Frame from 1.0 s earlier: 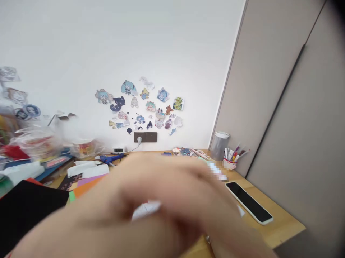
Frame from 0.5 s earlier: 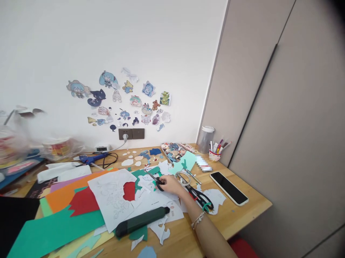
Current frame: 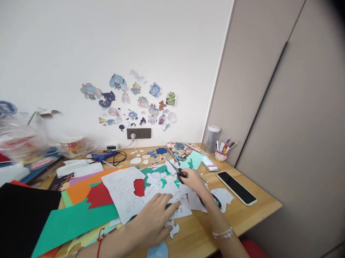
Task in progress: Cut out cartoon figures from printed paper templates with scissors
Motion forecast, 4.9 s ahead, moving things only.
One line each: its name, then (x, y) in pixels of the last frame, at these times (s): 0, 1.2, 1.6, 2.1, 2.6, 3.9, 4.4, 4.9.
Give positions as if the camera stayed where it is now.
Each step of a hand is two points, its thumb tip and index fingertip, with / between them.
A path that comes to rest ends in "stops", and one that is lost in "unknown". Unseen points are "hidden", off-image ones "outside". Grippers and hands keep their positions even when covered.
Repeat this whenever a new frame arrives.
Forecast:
black-handled scissors: (178, 173) (194, 187) (194, 188) (194, 188) (194, 188) (194, 188) (194, 188) (199, 189)
dark green oblong case: (150, 213) (132, 196) (112, 212) stops
printed sheet with pink clown picture: hidden (160, 193) (165, 190) (163, 179) (158, 176) (173, 188) (151, 200) hidden
white outline sheet with cut-out hole: (127, 189) (123, 179) (119, 180) (119, 180) (119, 180) (119, 180) (119, 180) hidden
left hand: (172, 226)/(182, 205) (135, 195)/(146, 187) (151, 207)/(148, 203) (147, 189)/(145, 193) (149, 178)/(147, 182) (127, 163)/(147, 178) (141, 179)/(145, 177) unknown
right hand: (179, 174)/(178, 174) (192, 187)/(191, 183) (173, 224)/(163, 216) (189, 211)/(183, 204) (169, 173)/(161, 162) (189, 151)/(191, 152) (199, 179)/(198, 175) (202, 187)/(204, 187)

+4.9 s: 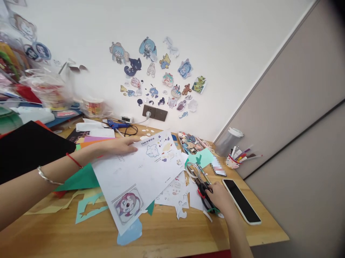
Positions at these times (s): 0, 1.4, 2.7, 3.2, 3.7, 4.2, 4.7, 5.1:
black-handled scissors: (204, 189) (175, 183) (172, 187) (176, 184) (177, 185) (171, 187) stops
printed sheet with pink clown picture: hidden (155, 141) (161, 148) (159, 149) (159, 149) (161, 152) (158, 157) (160, 155)
right hand: (205, 188)/(207, 188) (181, 191)/(180, 195) (174, 195)/(175, 196) (176, 191)/(184, 194) (176, 191)/(183, 196) (173, 191)/(170, 198) (171, 193)/(176, 202) (170, 193)/(173, 202)

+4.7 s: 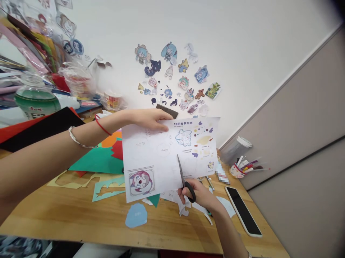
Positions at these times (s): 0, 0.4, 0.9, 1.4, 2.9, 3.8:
black-handled scissors: (184, 183) (183, 182) (184, 180) (185, 181) (182, 182) (181, 164)
printed sheet with pink clown picture: (170, 154) (172, 152) (170, 155) (170, 158) (165, 170) (156, 162)
template piece with yellow and purple cartoon parts: hidden hidden hidden hidden (203, 165) (188, 151)
left hand: (167, 129)/(171, 129) (169, 130)/(176, 124) (171, 131)/(177, 127) (172, 136)/(174, 137) (175, 151)/(186, 148) (174, 143)/(189, 136)
right hand: (179, 189)/(181, 198) (179, 189)/(180, 197) (180, 186)/(181, 197) (181, 188)/(176, 191) (177, 185)/(176, 191) (176, 165)/(185, 172)

